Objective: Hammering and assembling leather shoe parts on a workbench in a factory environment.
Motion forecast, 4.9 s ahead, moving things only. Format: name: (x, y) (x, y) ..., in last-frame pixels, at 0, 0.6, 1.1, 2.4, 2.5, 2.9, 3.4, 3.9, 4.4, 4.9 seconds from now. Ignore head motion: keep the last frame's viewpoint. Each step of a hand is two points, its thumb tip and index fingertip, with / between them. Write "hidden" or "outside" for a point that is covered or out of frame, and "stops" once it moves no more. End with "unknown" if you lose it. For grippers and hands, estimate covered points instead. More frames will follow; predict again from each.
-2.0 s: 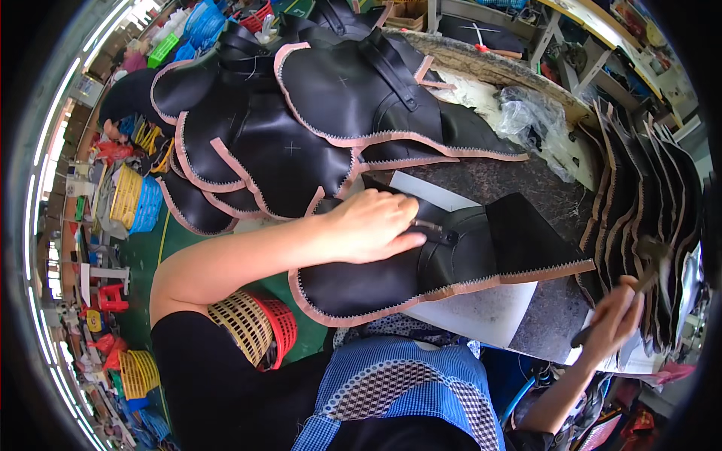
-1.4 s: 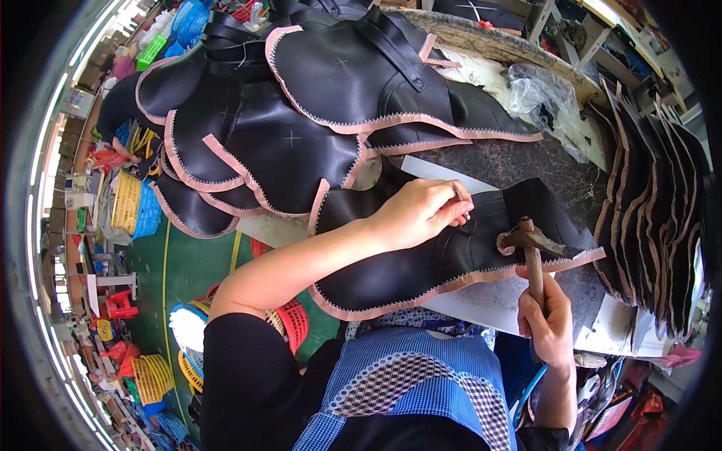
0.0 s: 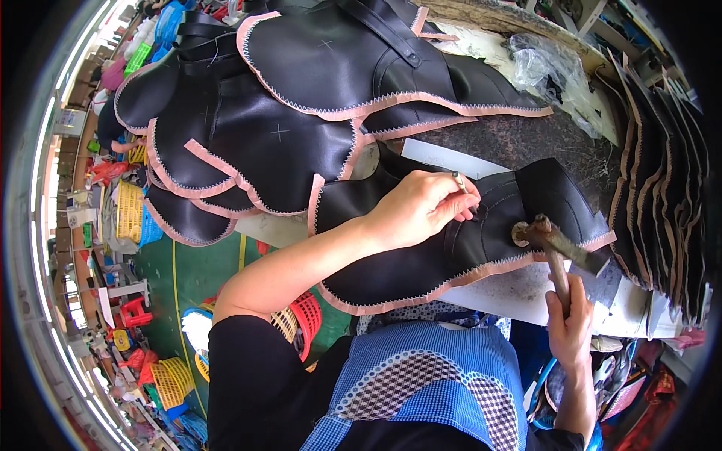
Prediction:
wooden-handled hammer: (555, 259) (616, 225) (595, 257) (543, 234) (578, 214) (627, 219) (560, 150) hidden (694, 162) (661, 260)
small metal punch: (464, 189) (469, 180) (494, 215) (448, 178) (445, 176) (455, 181) (405, 156) (431, 101) (459, 39) (476, 235)
black leather shoe upper with pink trim: (451, 246) (453, 241) (455, 250) (449, 248) (447, 239) (450, 238) (449, 228) (566, 59) (601, 112) (601, 112)
black leather shoe upper with pink trim: (361, 62) (361, 62) (361, 62) (361, 62) (361, 62) (361, 62) (361, 62) (361, 62) (313, 42) (452, 215)
left hand: (472, 202)/(471, 203) (478, 191)/(472, 193) (489, 214)/(478, 208) (466, 211)/(458, 205) (457, 184)/(449, 187) (462, 195)/(450, 190) (402, 165)/(397, 165) (395, 92)/(371, 54) (431, 39)/(438, 34) (483, 253)/(478, 276)
right hand: (556, 294)/(557, 278) (586, 274)/(581, 271) (555, 292)/(567, 277) (537, 272)/(539, 249) (557, 262)/(555, 250) (594, 270)/(584, 275) (533, 222)/(537, 214) (643, 122)/(653, 131) (665, 174)/(663, 166) (636, 312)/(613, 318)

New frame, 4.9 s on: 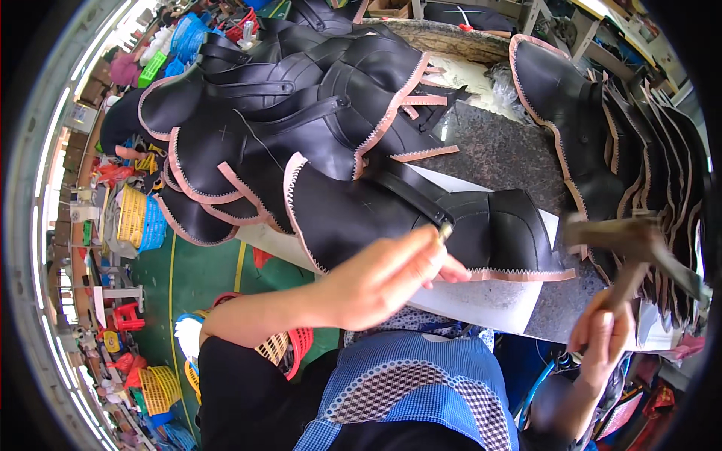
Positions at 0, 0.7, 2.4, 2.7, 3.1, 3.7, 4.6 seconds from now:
wooden-handled hammer: (634, 257) (499, 246) (526, 265) (559, 230) (551, 224) (557, 214) (485, 147)
small metal punch: (442, 236) (430, 161) (457, 228) (421, 195) (420, 198) (417, 192) (393, 187)
black leather shoe upper with pink trim: (423, 220) (405, 244) (414, 254) (410, 251) (407, 247) (408, 249) (405, 238)
left hand: (446, 249)/(447, 274) (432, 180)/(414, 186) (445, 229)/(442, 223) (427, 195)/(423, 202) (426, 207)/(423, 208) (424, 198)/(420, 203) (383, 192)/(380, 188)
right hand: (609, 309)/(588, 319) (506, 289)/(517, 290) (535, 312)/(534, 310) (530, 278)/(532, 278) (536, 270)/(534, 280) (532, 265)/(531, 275) (475, 220)/(479, 194)

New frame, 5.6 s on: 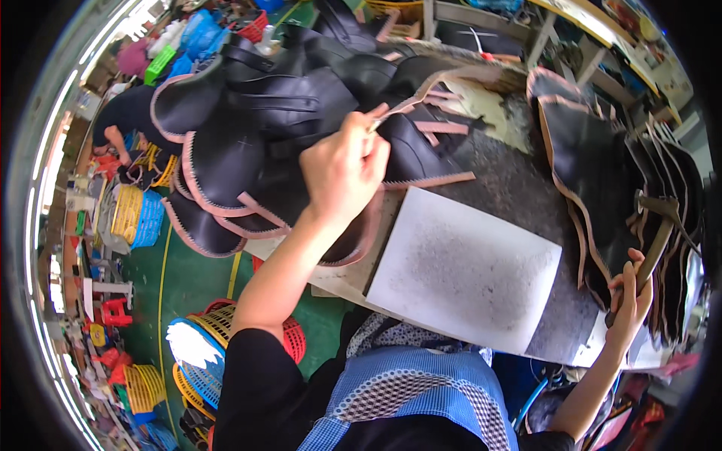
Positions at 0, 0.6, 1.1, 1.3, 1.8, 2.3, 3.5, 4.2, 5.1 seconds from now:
wooden-handled hammer: (661, 235) (571, 274) (514, 278) (516, 277) (528, 277) (584, 250) (555, 249) (558, 242) (486, 197)
small metal punch: hidden (436, 206) (451, 228) (451, 232) (455, 232) (458, 233) (443, 232) (442, 222) (421, 286)
black leather shoe upper with pink trim: (389, 141) (447, 278) (440, 280) (440, 281) (443, 285) (442, 278) (432, 279) (434, 278) (451, 284)
left hand: (381, 140)/(379, 136) (445, 218)/(437, 229) (458, 241)/(457, 242) (459, 245)/(458, 245) (464, 263)/(462, 256) (463, 245)/(458, 242) (449, 245)/(445, 242) (448, 234)/(443, 235) (413, 271)/(412, 264)
right hand: (631, 262)/(632, 251) (557, 317)/(555, 323) (517, 310)/(524, 310) (516, 313)/(522, 308) (528, 312)/(536, 295) (561, 298)/(555, 308) (544, 293)/(544, 299) (541, 286)/(542, 291) (480, 280)/(488, 234)

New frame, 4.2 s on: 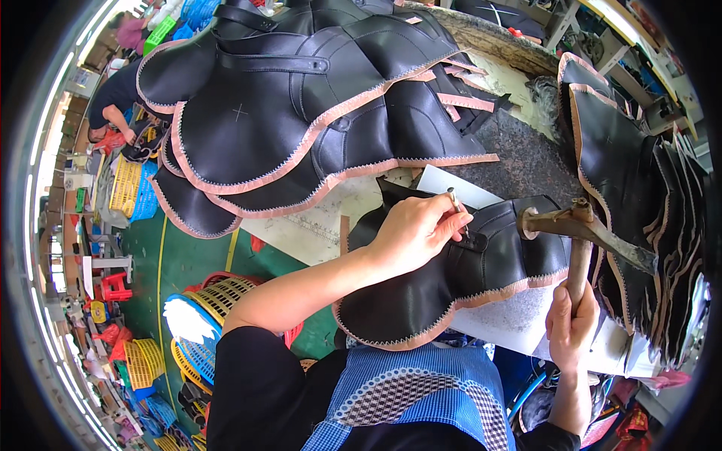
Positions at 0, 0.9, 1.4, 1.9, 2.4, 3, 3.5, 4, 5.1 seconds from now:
wooden-handled hammer: (581, 242) (512, 185) (700, 188) (697, 256) (580, 283) (538, 289) (540, 304) (610, 276) (608, 267)
small metal punch: (458, 206) (434, 280) (422, 144) (457, 179) (494, 221) (484, 224) (486, 223) (489, 222) (475, 220)
black leather shoe upper with pink trim: (446, 268) (463, 277) (633, 163) (630, 177) stops
black leather shoe upper with pink trim: (284, 92) (284, 92) (284, 92) (363, 85) (464, 286) (466, 269) (470, 269) (467, 268) (456, 266)
left hand: (464, 221)/(458, 220) (425, 262)/(425, 255) (401, 146)/(400, 125) (369, 153)/(378, 143) (492, 240)/(476, 235) (492, 235)/(487, 237) (502, 262)/(494, 255) (495, 235)/(485, 234) (478, 236)/(471, 230)
right hand: (559, 288)/(558, 293) (497, 276)/(511, 227) (671, 219)/(676, 218) (666, 267)/(666, 256) (569, 327)/(569, 334) (537, 322)/(540, 324) (547, 347)/(553, 343) (582, 319)/(572, 329) (581, 310)/(569, 318)

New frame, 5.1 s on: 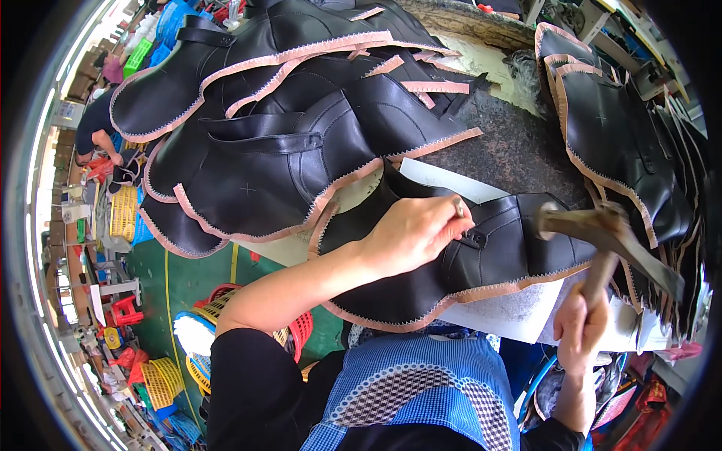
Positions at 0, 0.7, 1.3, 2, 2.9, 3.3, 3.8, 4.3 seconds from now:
wooden-handled hammer: (608, 248) (590, 235) (594, 195) (691, 133) (680, 231) (671, 256) (520, 266) (527, 279)
small metal punch: (460, 211) (458, 202) (420, 168) hidden (273, 192) (459, 313) (474, 222) (461, 215)
black leather shoe upper with pink trim: (442, 262) (444, 260) (440, 255) (615, 140) (624, 167) stops
black leather shoe upper with pink trim: (297, 161) (297, 161) (297, 161) (297, 161) (311, 133) (445, 252) (442, 279) (439, 268)
left hand: (465, 227)/(457, 222) (469, 214)/(455, 213) (415, 181)/(414, 179) (386, 204)/(371, 204) (293, 180)/(287, 203) (468, 321)/(464, 295) (468, 230)/(457, 223) (468, 223)/(465, 225)
right hand: (581, 297)/(570, 305) (569, 288)/(562, 299) (562, 253)/(564, 252) (679, 178)/(681, 174) (645, 270)/(642, 259) (635, 303)/(623, 309) (524, 307)/(533, 306) (529, 318)/(534, 298)

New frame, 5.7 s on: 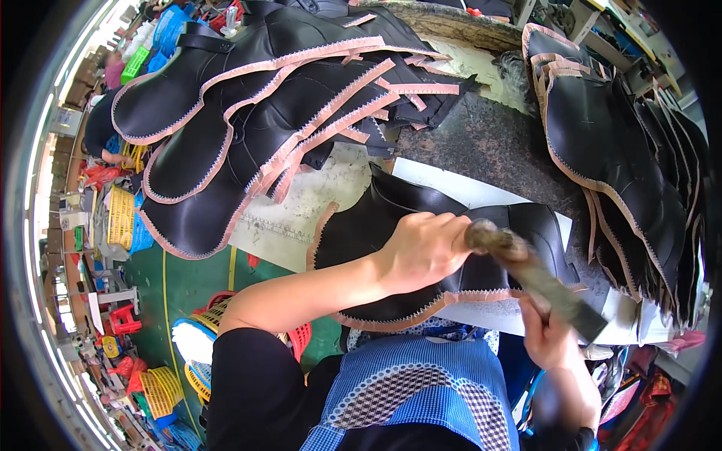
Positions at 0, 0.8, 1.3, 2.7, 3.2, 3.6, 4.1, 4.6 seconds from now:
wooden-handled hammer: (530, 276) (559, 243) (532, 279) (550, 213) (691, 162) hidden (694, 147) (631, 163)
small metal punch: hidden (441, 205) hidden (356, 395) (425, 233) (448, 162) (220, 54) (458, 300)
black leather shoe upper with pink trim: (434, 265) (428, 263) (428, 265) (427, 301) (628, 151) (642, 127) (628, 164) (628, 164)
black leather shoe upper with pink trim: (235, 51) (235, 51) (235, 51) (235, 51) (235, 51) (235, 51) (204, 66) (405, 235)
left hand: (474, 240)/(461, 234) (449, 216)/(443, 217) (462, 243)/(451, 235) (375, 328)/(363, 325) (481, 350)/(486, 332) (428, 172)/(430, 159) (220, 62)/(214, 69) (451, 301)/(443, 281)
right hand: (550, 300)/(557, 301) (543, 290)/(546, 296) (528, 318)/(533, 311) (521, 326)/(543, 308) (667, 180)/(674, 188) unknown

